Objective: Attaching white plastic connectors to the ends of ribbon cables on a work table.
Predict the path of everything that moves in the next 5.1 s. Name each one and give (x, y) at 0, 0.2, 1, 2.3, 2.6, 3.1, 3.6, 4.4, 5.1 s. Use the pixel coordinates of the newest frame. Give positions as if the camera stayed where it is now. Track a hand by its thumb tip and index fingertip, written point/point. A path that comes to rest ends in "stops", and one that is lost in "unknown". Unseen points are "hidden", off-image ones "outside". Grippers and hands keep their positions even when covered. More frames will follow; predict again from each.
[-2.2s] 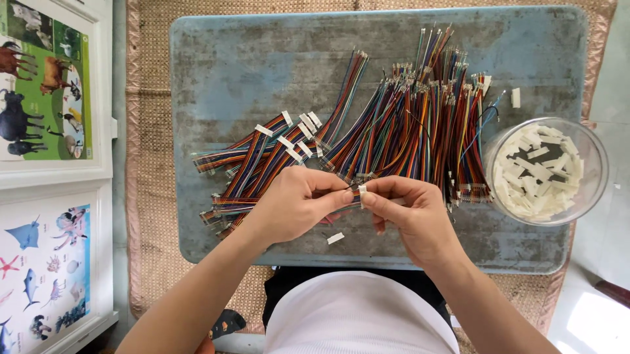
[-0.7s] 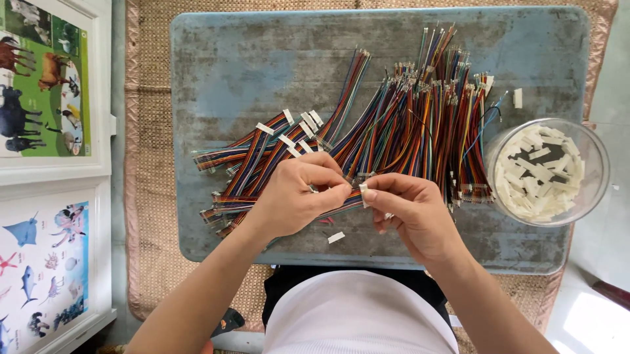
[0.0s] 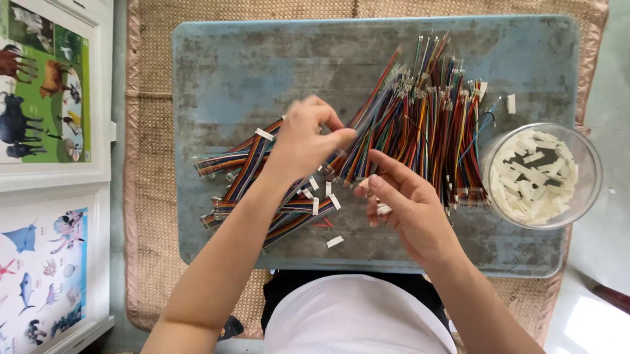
rainbow ribbon cable: (369, 110) (395, 106) (341, 151) (347, 219) (347, 219) (344, 222) (325, 215) (317, 223) (317, 219)
white plastic connector: hidden hidden hidden hidden hidden hidden (395, 183) (371, 207) (371, 209)
left hand: (355, 137)/(341, 136) (380, 165)/(379, 161) (356, 149)/(365, 145) (385, 195)/(390, 194) (382, 195)/(389, 194) (380, 196)/(385, 195) (361, 192)/(370, 194) (364, 222)/(372, 220) (367, 228)/(373, 232)
right hand: (373, 180)/(368, 158) (370, 176)/(359, 171) (361, 220)/(363, 225) (391, 164)/(372, 165) (395, 165)/(375, 168) (387, 171)/(369, 177) (398, 191)/(387, 153) (370, 212)/(358, 194) (379, 221)/(371, 209)

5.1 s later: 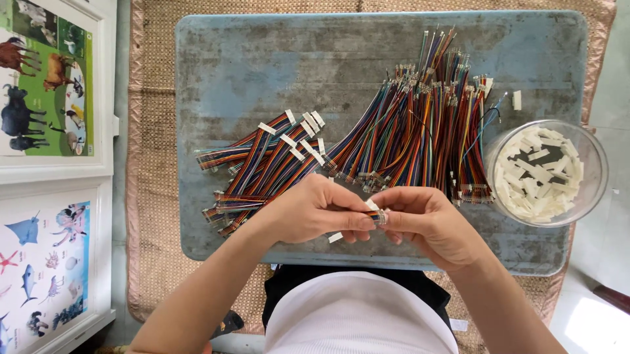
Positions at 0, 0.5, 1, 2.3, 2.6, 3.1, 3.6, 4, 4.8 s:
rainbow ribbon cable: (320, 214) (320, 224) (317, 216) (313, 210) (315, 209) (313, 199) (264, 185) (269, 180) (269, 180)
white plastic connector: (373, 206) (383, 205) (381, 203) (372, 198) (374, 195) (368, 186) hidden hidden (318, 153)
left hand: (370, 225)/(375, 228) (366, 222)/(366, 228) (365, 213)/(363, 218) (358, 204)/(359, 217) (364, 202)/(366, 214) (355, 191)/(351, 208) (341, 152)/(336, 143) (335, 137)/(333, 137) (375, 176)/(388, 166)
right hand: (381, 218)/(374, 206) (389, 210)/(379, 197) (387, 208)/(380, 194) (372, 204)/(373, 194) (374, 197)/(375, 189) (366, 190)/(369, 185) (413, 147)/(396, 147) (383, 165)/(372, 148) (369, 194)/(365, 196)

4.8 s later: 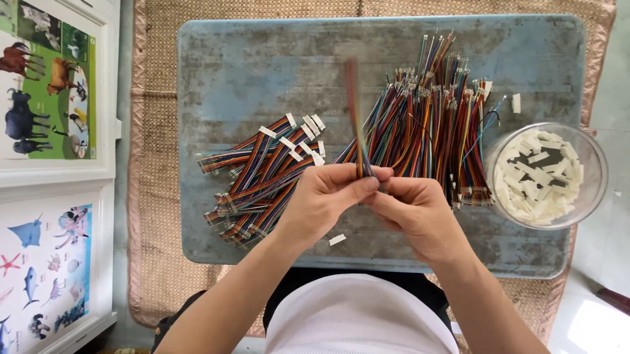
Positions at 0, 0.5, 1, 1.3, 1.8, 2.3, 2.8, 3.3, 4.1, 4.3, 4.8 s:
rainbow ribbon cable: (357, 133) (343, 142) (340, 165) (351, 213) (350, 214) (347, 209) (343, 210) (345, 212) (332, 207) (328, 216) (329, 205)
white plastic connector: hidden hidden hidden hidden hidden hidden hidden hidden (389, 176) (374, 199) (376, 198)
left hand: (374, 180)/(387, 169) (356, 152)/(369, 155) (333, 108)/(351, 104) (389, 192)/(390, 193) (385, 193)/(391, 194) (378, 185)/(383, 187) (378, 185)/(382, 187) (379, 190)/(383, 191) (363, 188)/(372, 191) (370, 219)/(379, 219) (376, 218)/(383, 219)
right hand: (368, 197)/(364, 199) (358, 209)/(360, 217) (361, 234)/(352, 240) (385, 162)/(376, 163) (392, 162)/(374, 174) (396, 159)/(376, 179) (398, 154)/(368, 172) (384, 162)/(372, 176) (395, 187)/(380, 166) (381, 207)/(368, 181) (384, 210)/(374, 190)

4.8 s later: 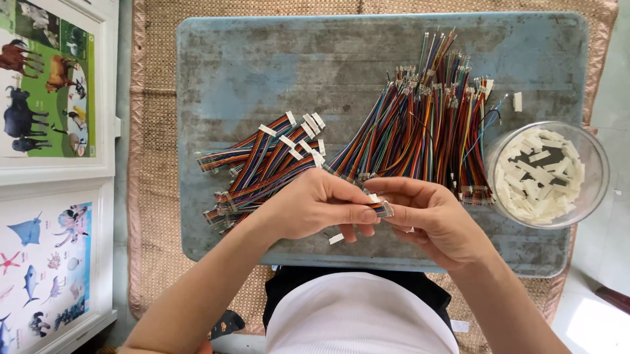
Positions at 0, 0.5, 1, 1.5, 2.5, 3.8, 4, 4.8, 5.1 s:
rainbow ribbon cable: (328, 206) (319, 220) (316, 218) (315, 218) (309, 206) (273, 192) stops
rainbow ribbon cable: hidden hidden hidden hidden hidden (355, 144) (353, 144) (334, 172) (351, 226)
white plastic connector: (375, 199) (385, 210) (381, 201) (374, 201) (364, 193) (319, 164) stops
left hand: (375, 218)/(382, 220) (365, 221)/(367, 225) (365, 216)/(366, 222) (363, 212)/(366, 218) (349, 199)/(343, 212) (371, 197)/(382, 187) (376, 182)/(385, 171) (319, 126)/(337, 122) (389, 209)/(394, 200)
right hand: (384, 211)/(374, 190) (391, 215)/(381, 197) (386, 207)/(378, 189) (367, 210)/(367, 197) (363, 199)/(364, 189) (367, 207)/(358, 208) (369, 209)/(366, 212) (360, 234)/(347, 235) (392, 167)/(373, 188)

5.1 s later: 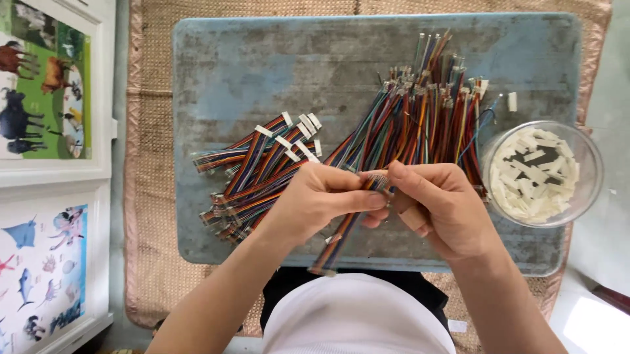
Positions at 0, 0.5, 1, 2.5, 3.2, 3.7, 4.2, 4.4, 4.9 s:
rainbow ribbon cable: (346, 224) (349, 219) (346, 222) (332, 215) (330, 224) (335, 215) (323, 223) stops
white plastic connector: hidden hidden hidden hidden (376, 188) (383, 204) (387, 206) stops
left hand: (384, 207)/(389, 198) (378, 191)/(389, 189) (376, 191)/(382, 192) (358, 189)/(367, 184) (367, 207)/(377, 203) (379, 223)/(388, 219) (370, 222)/(373, 224) stops
right hand: (387, 165)/(369, 186) (391, 157)/(366, 170) (394, 160)/(365, 174) outside/(452, 315) (384, 196)/(374, 163) (390, 202)/(376, 197) (396, 208)/(385, 199) (396, 209)/(385, 200) (397, 213)/(386, 201)

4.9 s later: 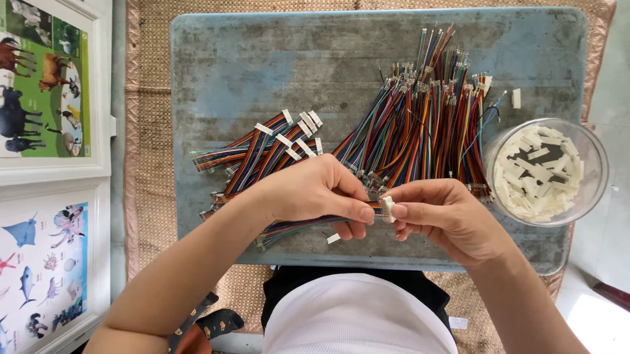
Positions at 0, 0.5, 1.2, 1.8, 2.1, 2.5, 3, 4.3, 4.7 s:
rainbow ribbon cable: (321, 218) (318, 218) (318, 217) (320, 200) (314, 206) (311, 210) (309, 217) (324, 233) (330, 234)
white plastic connector: (389, 208) (383, 205) (377, 208) (379, 188) (372, 191) (368, 190) (363, 194) (373, 185) (377, 184)
left hand: (371, 218)/(372, 222) (367, 218)/(370, 221) (358, 210)/(362, 223) (360, 193)/(350, 205) (360, 199)/(357, 213) (352, 198)/(347, 206) (355, 202)/(348, 209) (359, 186)/(359, 199) (356, 189)/(354, 193)
right hand: (397, 212)/(385, 200) (391, 208)/(383, 196) (378, 213)/(378, 203) (381, 191)/(380, 184) (375, 194)/(373, 187) (370, 193)/(370, 186) (368, 196)/(366, 188) (378, 190)/(372, 185) (386, 186)/(380, 181)

